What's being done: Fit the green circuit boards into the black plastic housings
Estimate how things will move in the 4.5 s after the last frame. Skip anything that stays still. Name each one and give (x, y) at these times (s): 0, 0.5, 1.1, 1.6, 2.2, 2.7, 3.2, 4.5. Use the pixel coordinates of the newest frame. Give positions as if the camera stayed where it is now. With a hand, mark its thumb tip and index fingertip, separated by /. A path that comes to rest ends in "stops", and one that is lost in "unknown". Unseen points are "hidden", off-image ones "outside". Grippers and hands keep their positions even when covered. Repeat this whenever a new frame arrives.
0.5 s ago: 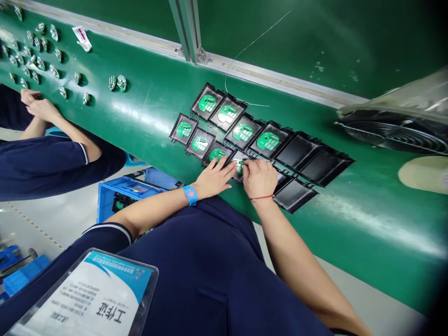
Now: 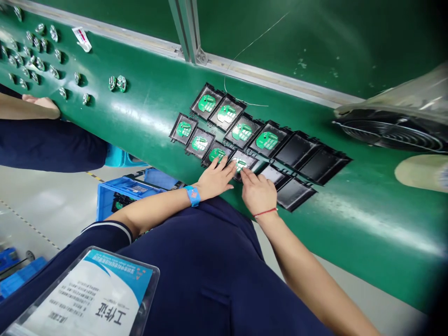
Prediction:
round green circuit board: (112, 83) (112, 83) (112, 83) (113, 86) (130, 92) (238, 175) (271, 178) (277, 178)
right hand: (245, 183)/(241, 172) (245, 181)/(241, 172) (258, 177)/(253, 168) unknown

